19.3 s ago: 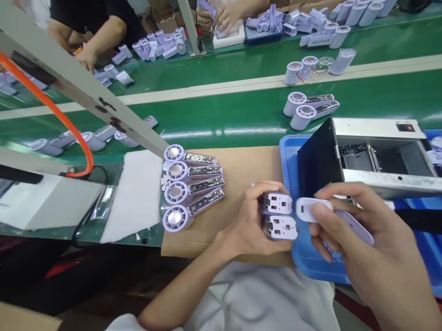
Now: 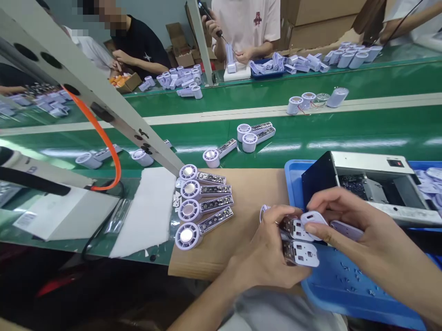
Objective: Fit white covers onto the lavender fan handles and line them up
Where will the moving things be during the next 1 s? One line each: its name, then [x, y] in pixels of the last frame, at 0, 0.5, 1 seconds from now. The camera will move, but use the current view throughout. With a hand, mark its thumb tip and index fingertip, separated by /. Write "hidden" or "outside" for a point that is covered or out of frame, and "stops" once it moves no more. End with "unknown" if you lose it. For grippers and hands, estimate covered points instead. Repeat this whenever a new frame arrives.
white oval cover: [315, 223] [296, 222] [295, 219]
white oval cover: [346, 230] [331, 222] [323, 236]
left hand: [307, 266]/[291, 211] [307, 257]/[290, 211] [326, 258]/[296, 221]
right hand: [302, 218]/[301, 211] [282, 194]/[291, 205] [306, 215]/[317, 222]

